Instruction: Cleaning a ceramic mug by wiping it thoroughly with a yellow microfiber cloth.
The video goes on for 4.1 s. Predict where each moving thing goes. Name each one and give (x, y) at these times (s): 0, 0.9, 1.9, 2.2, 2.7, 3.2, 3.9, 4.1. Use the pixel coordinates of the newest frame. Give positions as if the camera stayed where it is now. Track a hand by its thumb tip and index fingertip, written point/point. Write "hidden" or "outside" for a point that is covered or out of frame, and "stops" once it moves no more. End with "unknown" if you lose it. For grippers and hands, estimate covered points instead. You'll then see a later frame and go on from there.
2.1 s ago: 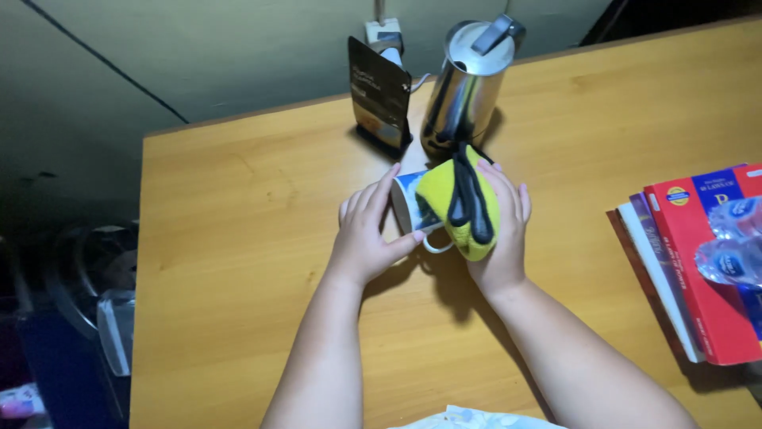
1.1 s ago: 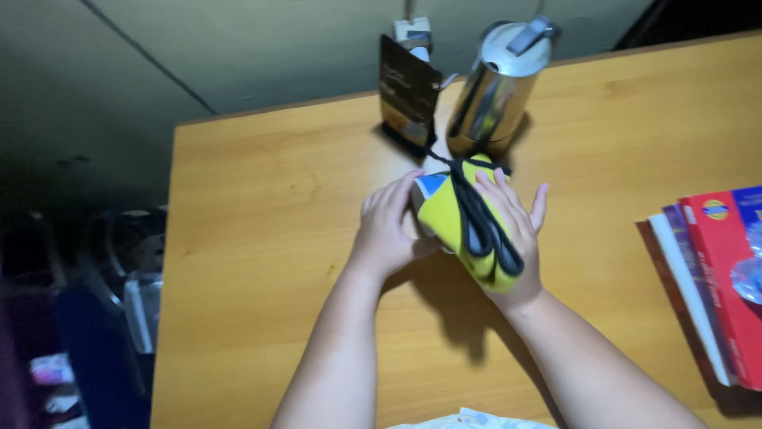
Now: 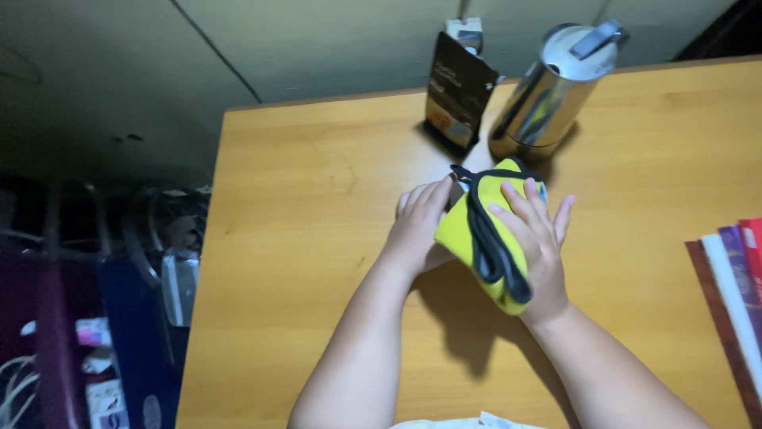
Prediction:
blue patterned ceramic mug: (498, 200) (487, 198) (474, 209) (481, 210) (469, 207) (489, 204) (494, 213) (494, 213)
yellow microfiber cloth with black trim: (488, 235) (505, 230) (503, 240) (534, 214) (504, 242) (498, 233) (534, 223) (491, 247)
left hand: (464, 232)/(451, 176) (484, 239)/(466, 172) (482, 237)/(442, 160) (491, 245)/(458, 165) (486, 244)/(447, 174) (478, 238)/(469, 172) (486, 249)/(477, 173) (481, 241)/(477, 174)
right hand: (474, 249)/(494, 208) (486, 245)/(516, 208) (485, 237)/(506, 208) (517, 213)/(525, 181) (484, 239)/(510, 208) (480, 246)/(508, 206) (515, 221)/(542, 196) (478, 256)/(499, 221)

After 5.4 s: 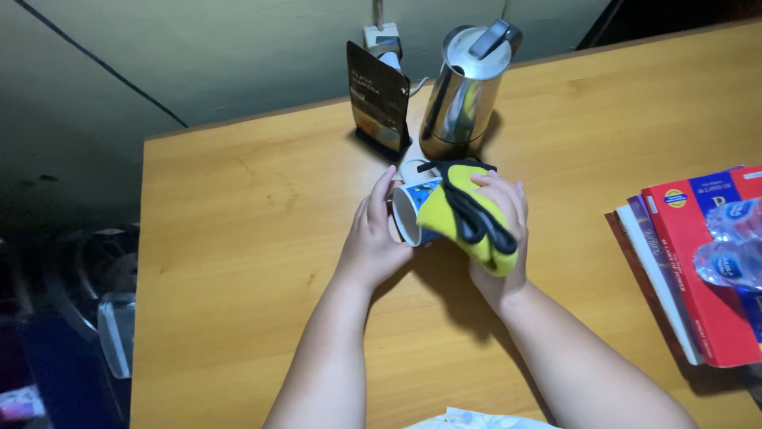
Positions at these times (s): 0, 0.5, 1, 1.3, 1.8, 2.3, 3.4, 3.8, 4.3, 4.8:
blue patterned ceramic mug: (426, 211) (422, 204) (429, 194) (425, 202) (430, 197) (427, 211) (429, 199) (426, 202) (433, 197) (430, 207)
yellow microfiber cloth with black trim: (468, 217) (453, 228) (421, 244) (445, 233) (436, 240) (473, 216) (448, 230) (456, 233) (437, 241) (488, 218)
left hand: (432, 238)/(390, 170) (427, 232)/(398, 171) (418, 227)/(394, 171) (430, 240)/(401, 174) (422, 231)/(402, 171) (435, 244)/(402, 166) (426, 229)/(409, 182) (425, 224)/(406, 183) (419, 220)/(406, 182) (434, 243)/(410, 180)
right hand: (458, 215)/(470, 195) (444, 227)/(459, 203) (409, 266)/(416, 220) (430, 240)/(447, 203) (422, 255)/(438, 213) (463, 214)/(467, 189) (435, 239)/(447, 204) (441, 238)/(452, 211) (426, 253)/(436, 222) (477, 215)/(479, 190)

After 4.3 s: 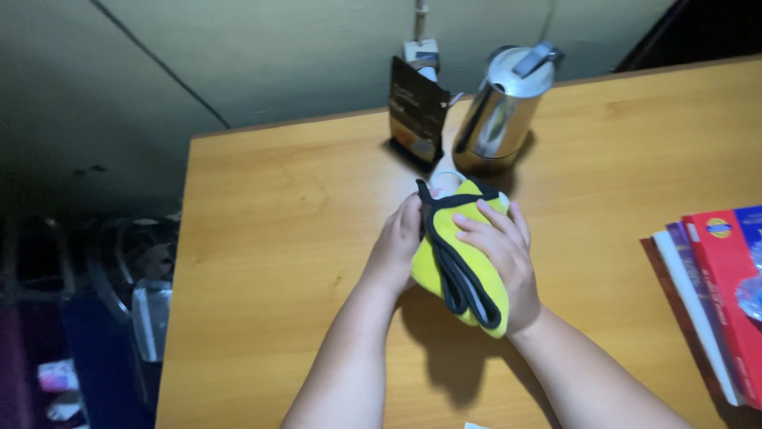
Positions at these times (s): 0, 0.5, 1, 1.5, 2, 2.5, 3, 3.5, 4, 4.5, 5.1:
blue patterned ceramic mug: (460, 210) (455, 220) (459, 213) (454, 218) (450, 213) (467, 208) (450, 211) (458, 200) (449, 209) (435, 217) (429, 209)
yellow microfiber cloth with black trim: (461, 254) (514, 234) (469, 257) (490, 235) (491, 236) (458, 255) (507, 232) (447, 264) (475, 240) (472, 248) (459, 248)
left hand: (443, 232)/(432, 194) (456, 256)/(437, 191) (446, 237)/(434, 191) (463, 253)/(433, 188) (463, 247)/(420, 177) (440, 239)/(437, 188) (460, 250)/(426, 188) (438, 220)/(425, 199) (449, 236)/(425, 193) (445, 234)/(414, 192) (443, 223)/(400, 184)
right hand: (449, 265)/(462, 235) (504, 230)/(507, 205) (452, 260)/(466, 237) (476, 239)/(489, 211) (475, 240)/(484, 216) (450, 267)/(460, 236) (486, 229)/(509, 203) (437, 283)/(448, 243) (462, 252)/(494, 211) (453, 255)/(480, 217) (449, 270)/(467, 220)

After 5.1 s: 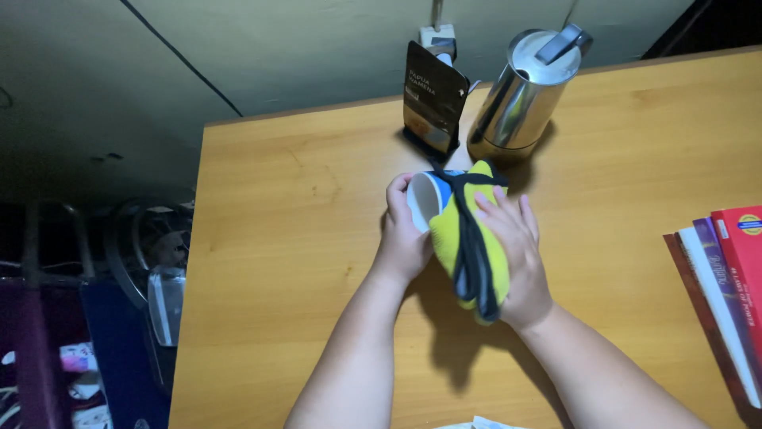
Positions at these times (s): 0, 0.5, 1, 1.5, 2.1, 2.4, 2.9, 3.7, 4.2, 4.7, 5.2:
blue patterned ceramic mug: (441, 200) (449, 197) (457, 202) (465, 197) (475, 200) (473, 204) (484, 199) (486, 199) (478, 207) (487, 201) (476, 205)
yellow microfiber cloth with black trim: (470, 241) (498, 225) (526, 219) (509, 243) (490, 246) (518, 237) (485, 249) (480, 246) (553, 219) (490, 245) (509, 229)
left hand: (454, 215)/(411, 175) (452, 235)/(410, 161) (446, 216)/(421, 163) (457, 217)/(426, 175) (465, 223)/(442, 175) (469, 238)/(446, 176) (463, 223)/(448, 176) (466, 225)/(452, 177) (472, 246)/(453, 176) (465, 226)/(453, 179) (481, 247)/(454, 177)
right hand: (459, 262)/(479, 213) (486, 228)/(506, 187) (505, 220)/(514, 185) (484, 243)/(479, 217) (470, 249)/(473, 226) (495, 237)/(497, 212) (465, 259)/(473, 231) (466, 255)/(476, 227) (528, 217)/(542, 189) (467, 254)/(484, 229) (486, 238)/(505, 210)

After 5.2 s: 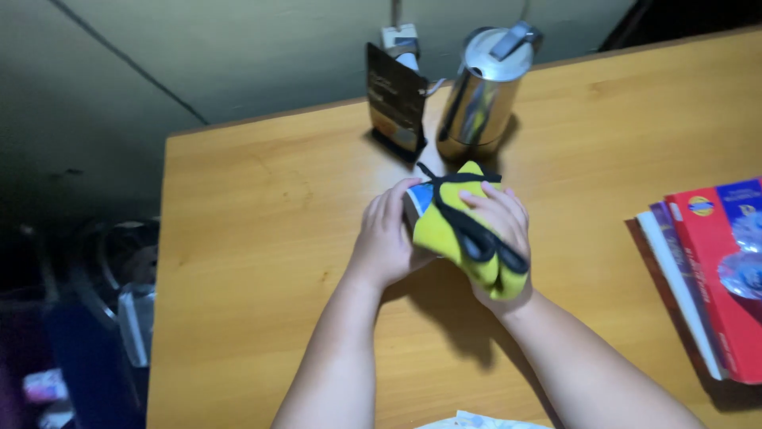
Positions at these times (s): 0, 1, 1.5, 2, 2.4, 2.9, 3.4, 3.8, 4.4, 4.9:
yellow microfiber cloth with black trim: (469, 231) (448, 248) (457, 241) (506, 222) (455, 250) (457, 237) (505, 219) (454, 243) (491, 224) (500, 229)
left hand: (447, 248)/(416, 181) (434, 230)/(410, 182) (430, 227)/(411, 185) (451, 247)/(422, 182) (428, 222)/(418, 182) (433, 234)/(413, 183) (445, 238)/(423, 182) (436, 233)/(420, 181) (453, 262)/(418, 178) (449, 249)/(424, 182)
right hand: (448, 241)/(463, 212) (428, 259)/(440, 234) (439, 251)/(454, 222) (483, 220)/(496, 195) (431, 258)/(442, 235) (438, 247)/(457, 219) (483, 215)/(488, 193) (437, 250)/(453, 226) (470, 223)/(479, 199) (465, 224)/(483, 202)

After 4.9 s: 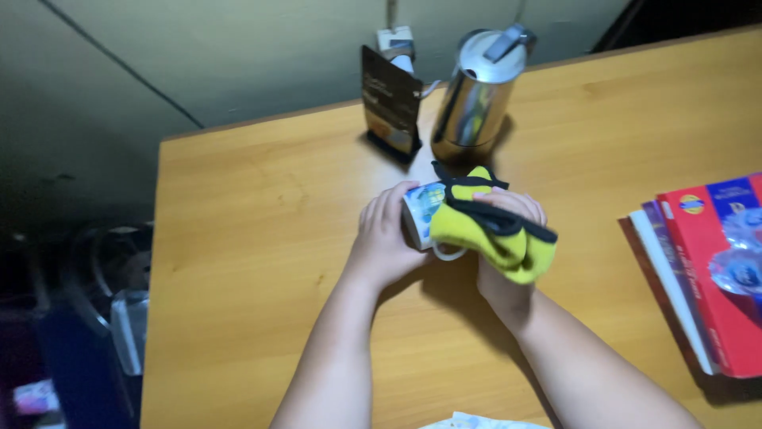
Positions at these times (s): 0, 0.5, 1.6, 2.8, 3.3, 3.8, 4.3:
yellow microfiber cloth with black trim: (491, 228) (440, 251) (505, 214) (442, 243) (519, 208) (462, 239) (461, 235)
left hand: (441, 248)/(416, 182) (425, 230)/(418, 187) (441, 245)/(419, 183) (427, 241)/(408, 186) (441, 244)/(418, 184) stops
right hand: (456, 223)/(474, 201) (425, 263)/(438, 237) (482, 219)/(491, 191) (432, 253)/(446, 226) (499, 219)/(509, 194) (440, 241)/(456, 223) (441, 244)/(459, 217)

